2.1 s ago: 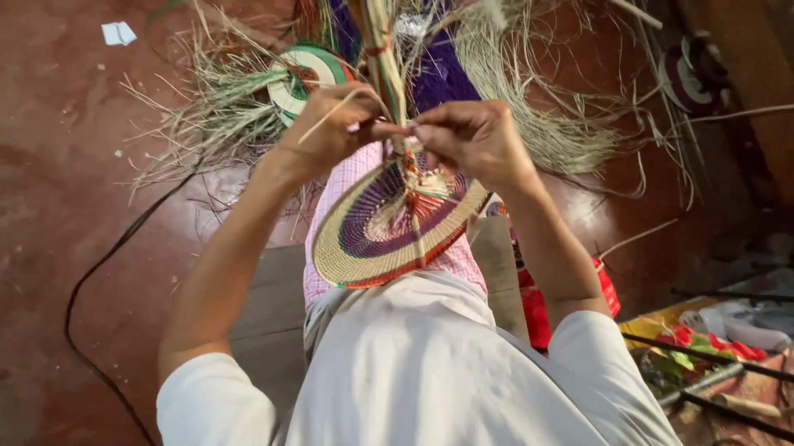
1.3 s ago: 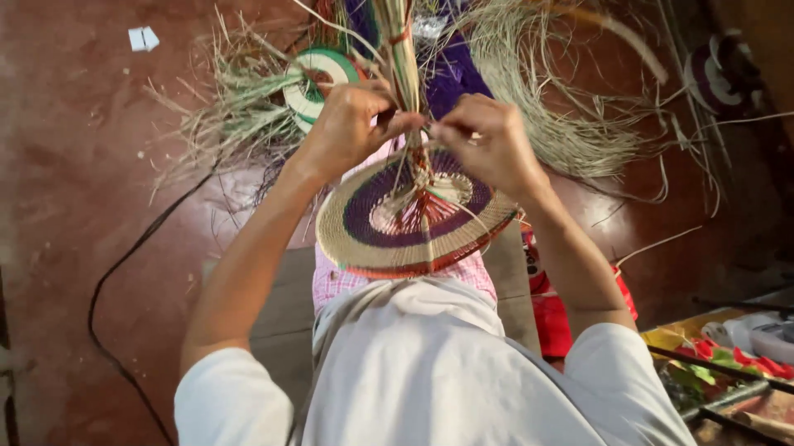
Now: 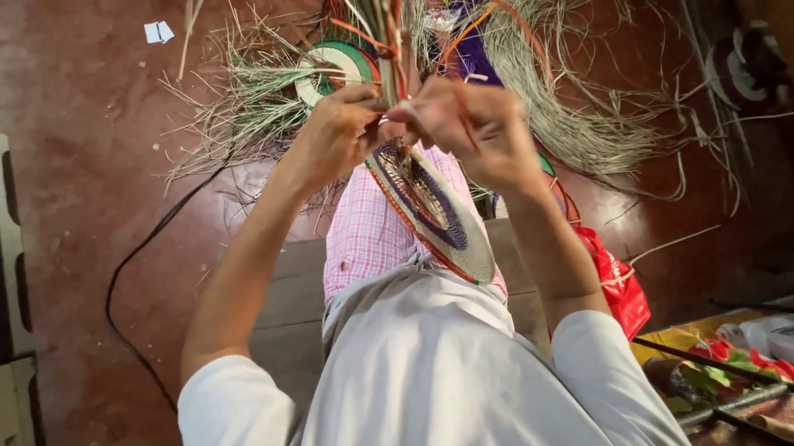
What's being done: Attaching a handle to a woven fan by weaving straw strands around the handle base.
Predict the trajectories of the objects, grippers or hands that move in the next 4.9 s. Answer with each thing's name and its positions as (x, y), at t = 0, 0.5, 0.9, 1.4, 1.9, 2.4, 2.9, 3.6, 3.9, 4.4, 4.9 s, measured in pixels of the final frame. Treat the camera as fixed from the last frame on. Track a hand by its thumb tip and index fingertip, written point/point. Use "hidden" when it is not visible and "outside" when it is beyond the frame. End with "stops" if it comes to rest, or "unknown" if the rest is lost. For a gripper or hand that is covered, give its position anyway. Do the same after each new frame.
purple and tan woven fan with straw handle: (419, 193) (402, 187) (402, 188) (393, 190) (374, 188) (388, 211) (414, 198) (412, 197) (416, 197) (401, 195) (426, 194)
left hand: (398, 128)/(383, 134) (366, 122)/(357, 135) (369, 122)/(358, 138) (373, 130)/(331, 151) (346, 128)/(343, 141) (348, 153)/(352, 153) (404, 121)/(405, 106) (398, 121)/(377, 122) (417, 132)/(401, 110) (389, 100)/(369, 142) (430, 116)/(409, 140)
right hand: (406, 121)/(396, 124) (373, 87)/(379, 82) (390, 102)/(402, 114) (388, 127)/(387, 139) (335, 81)/(346, 96) (359, 165)/(391, 179) (409, 79)/(421, 74) (423, 129)/(432, 132) (417, 84)/(426, 100) (405, 201)/(409, 194) (475, 69)/(443, 66)

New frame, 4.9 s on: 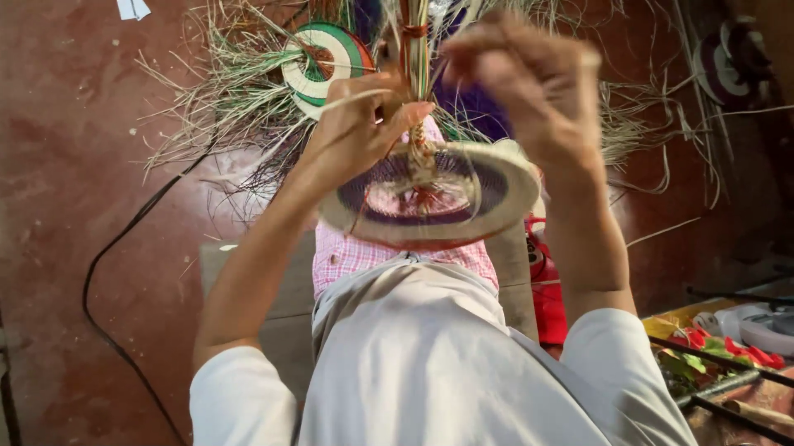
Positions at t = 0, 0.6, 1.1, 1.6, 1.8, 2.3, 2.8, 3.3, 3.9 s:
purple and tan woven fan with straw handle: (423, 186) (419, 183) (396, 189) (375, 185) (378, 196) (368, 193) (371, 195) (395, 186) (400, 191)
left hand: (428, 104)/(406, 129) (379, 93)/(380, 104) (374, 119)/(363, 95) (336, 111)/(333, 90) (317, 111)/(312, 111) (334, 120)/(314, 106) (328, 141)/(333, 111) (373, 107)/(377, 102) (380, 107)/(388, 114)
right hand: (482, 54)/(447, 50) (404, 145)/(411, 153) (349, 90)/(355, 91) (339, 93)/(341, 91) (330, 179)/(333, 179) (312, 111)/(311, 115) (333, 142)/(333, 142) (397, 98)/(395, 87) (370, 70)/(382, 58)

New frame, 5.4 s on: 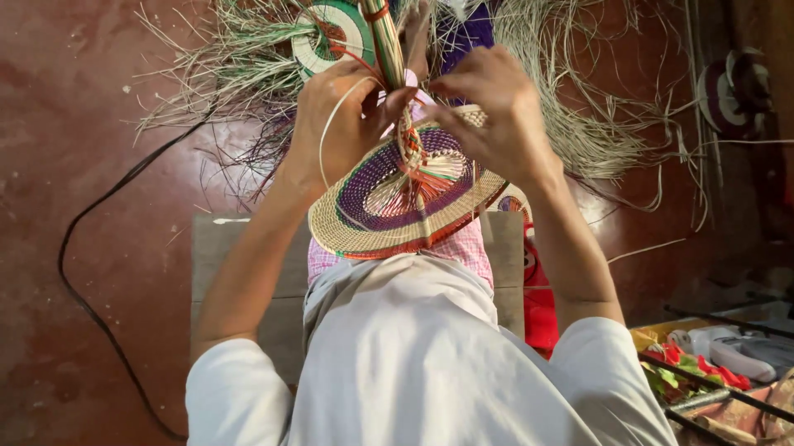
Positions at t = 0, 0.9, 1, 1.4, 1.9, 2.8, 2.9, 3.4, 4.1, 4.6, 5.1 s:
purple and tan woven fan with straw handle: (414, 180) (429, 182) (432, 182) (422, 190) (405, 188) (396, 182) (395, 180) (384, 169) (381, 171) (394, 175) (423, 179)
left hand: (411, 86)/(375, 109) (430, 104)/(422, 112) (421, 106)/(434, 89) (407, 91)/(406, 102) (374, 110)/(316, 114) (355, 107)/(356, 103) (355, 106)/(332, 125) (345, 103)/(340, 115) (346, 106)/(311, 112) (381, 86)/(349, 95) (434, 85)/(425, 95)
right hand: (421, 115)/(436, 87) (484, 90)/(482, 49) (421, 113)/(432, 56) (405, 171)/(398, 167) (513, 123)/(536, 108) (373, 77)/(371, 81) (372, 76)/(373, 88) (418, 57)/(409, 68) (375, 105)/(375, 109) (390, 104)/(389, 64) (421, 104)/(433, 85)

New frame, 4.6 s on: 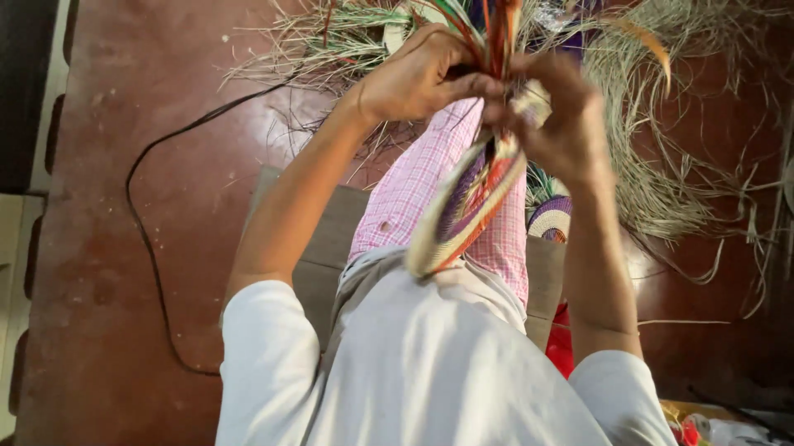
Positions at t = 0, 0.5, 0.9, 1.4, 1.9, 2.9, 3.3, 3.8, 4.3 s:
purple and tan woven fan with straw handle: (484, 176) (508, 187) (530, 187) (529, 187) (527, 189) (536, 189) (498, 186) (504, 178) (512, 183)
left hand: (504, 87)/(463, 90) (550, 99)/(534, 107) (551, 94)/(545, 102) (556, 116)/(515, 115) (548, 103)/(543, 105) (574, 109)/(565, 106) (510, 96)/(500, 99) (522, 75)/(511, 90) (507, 79)/(487, 99)
right hand: (499, 107)/(514, 68) (527, 114)/(544, 99) (605, 76)/(605, 74) (565, 135)/(562, 147) (645, 104)/(634, 115) (556, 122)/(554, 104) (494, 108)/(504, 101) (543, 94)/(544, 80) (556, 102)/(549, 118)

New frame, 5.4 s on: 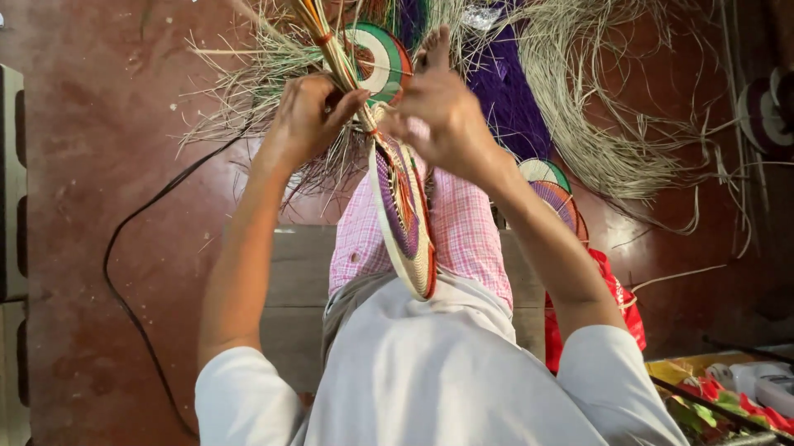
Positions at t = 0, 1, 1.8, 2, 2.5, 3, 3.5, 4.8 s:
purple and tan woven fan with straw handle: (397, 192) (441, 205) (443, 199) (454, 199) (463, 193) (449, 199) (433, 193) (406, 193)
left hand: (362, 95)/(337, 122) (431, 124)/(423, 125) (442, 131)/(405, 127) (455, 124)/(414, 142) (466, 104)/(468, 107) (439, 131)/(420, 109) (422, 111)/(405, 126) (379, 102)/(365, 115)
right hand: (382, 110)/(402, 126) (440, 141)/(435, 151) (450, 144)/(455, 147) (525, 111)/(479, 119) (454, 145)/(449, 148) (457, 131)/(448, 129) (431, 135)/(456, 158) (390, 125)/(402, 125)

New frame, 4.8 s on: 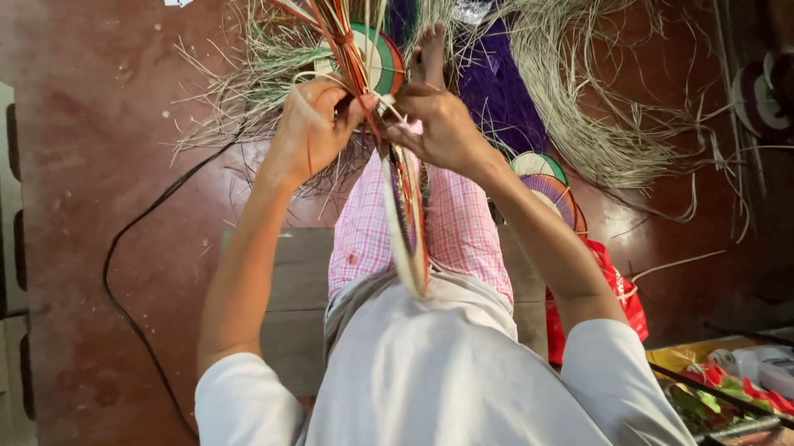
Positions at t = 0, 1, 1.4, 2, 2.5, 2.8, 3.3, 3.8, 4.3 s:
purple and tan woven fan with straw handle: (401, 192) (440, 190) (428, 191) (444, 194) (446, 188) (450, 189) (449, 202) (424, 197) (407, 193)
left hand: (370, 101)/(357, 115) (429, 104)/(427, 72) (402, 83)/(403, 95) (458, 118)/(458, 94) (453, 107)/(447, 108) (469, 106)/(433, 128) (452, 133)/(466, 120) (406, 126)/(404, 108) (379, 112)/(361, 124)
right hand: (381, 124)/(394, 124) (430, 83)/(438, 33) (422, 158)/(419, 165) (488, 96)/(473, 89) (512, 150)/(487, 149) (482, 135)/(488, 131) (547, 115)/(480, 101) (402, 98)/(413, 67) (384, 203)/(391, 163)

